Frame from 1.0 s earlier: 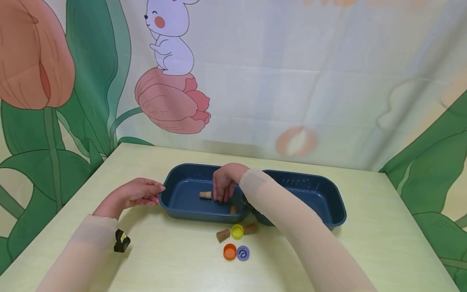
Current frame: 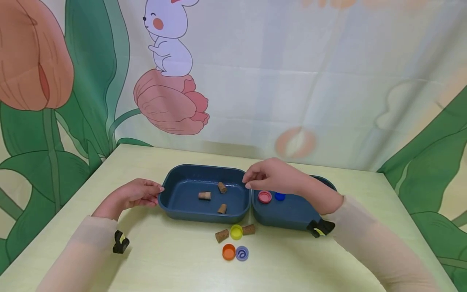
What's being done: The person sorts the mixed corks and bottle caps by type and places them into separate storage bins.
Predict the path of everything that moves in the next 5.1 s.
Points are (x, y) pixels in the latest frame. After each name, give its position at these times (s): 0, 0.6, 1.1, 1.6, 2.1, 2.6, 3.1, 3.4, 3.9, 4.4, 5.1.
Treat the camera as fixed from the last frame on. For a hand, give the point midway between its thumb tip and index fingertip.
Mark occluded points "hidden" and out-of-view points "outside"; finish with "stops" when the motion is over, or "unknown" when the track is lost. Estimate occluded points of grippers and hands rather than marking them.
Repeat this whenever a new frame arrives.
purple bottle cap: (242, 253) (242, 253) (242, 253) (242, 253) (242, 253) (242, 254) (242, 253) (244, 253) (252, 244) (261, 230) (277, 200)
right hand: (239, 181) (252, 216) (241, 239) (237, 241) (236, 243) (237, 243) (236, 243) (238, 242) (245, 234) (252, 223) (268, 196)

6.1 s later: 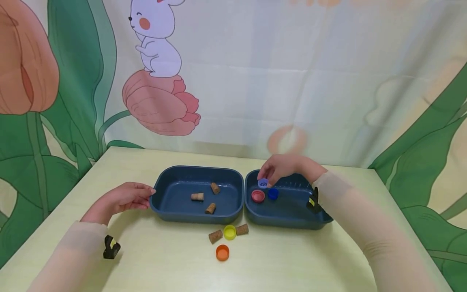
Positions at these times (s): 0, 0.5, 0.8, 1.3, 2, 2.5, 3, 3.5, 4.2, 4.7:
purple bottle cap: (263, 183) (255, 197) (254, 199) (251, 203) (255, 208) stops
right hand: (254, 179) (248, 191) (247, 193) (245, 196) (245, 194) (253, 178) (266, 184) (264, 203) (244, 224) (239, 220)

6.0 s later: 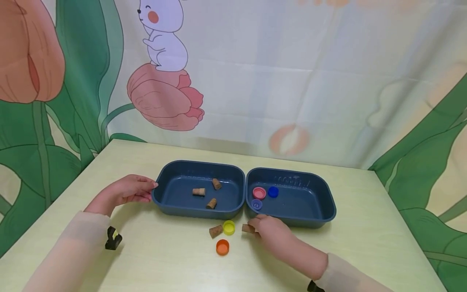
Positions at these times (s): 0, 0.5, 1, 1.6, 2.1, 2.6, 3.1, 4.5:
brown cork: (249, 229) (259, 229) (265, 221) (266, 204) (259, 180) (249, 164) (238, 161) (205, 171)
right hand: (246, 222) (254, 223) (260, 215) (260, 201) (254, 179) (243, 165) (236, 159) (206, 170)

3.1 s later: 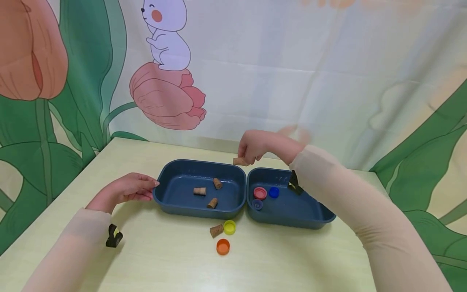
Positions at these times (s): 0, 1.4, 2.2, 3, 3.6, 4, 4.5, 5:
brown cork: (240, 161) (207, 171) (203, 177) (204, 183) stops
right hand: (238, 159) (207, 169) (202, 174) (204, 179) (205, 181) (205, 168) (216, 157) (236, 175)

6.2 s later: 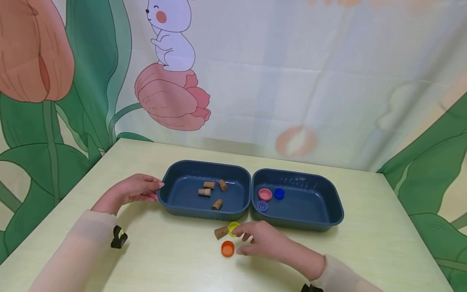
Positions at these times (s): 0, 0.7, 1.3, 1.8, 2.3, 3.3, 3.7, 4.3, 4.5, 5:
orange bottle cap: (228, 249) (228, 249) (228, 248) (230, 249) (255, 245) (305, 230) (312, 208) (315, 182) (314, 173) (309, 173)
right hand: (230, 232) (224, 237) (224, 239) (226, 238) (248, 235) (292, 223) (298, 203) (301, 178) (301, 172) (295, 170)

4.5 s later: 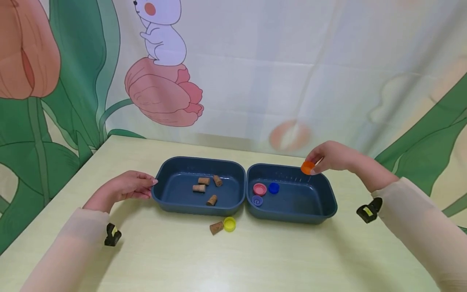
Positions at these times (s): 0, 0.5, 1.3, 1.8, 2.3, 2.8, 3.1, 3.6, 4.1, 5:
orange bottle cap: (308, 168) (302, 168) (291, 182) (289, 186) (287, 190) stops
right hand: (295, 167) (289, 165) (279, 177) (278, 182) (277, 184) (277, 185) (277, 185) (278, 185) (283, 173) (288, 177)

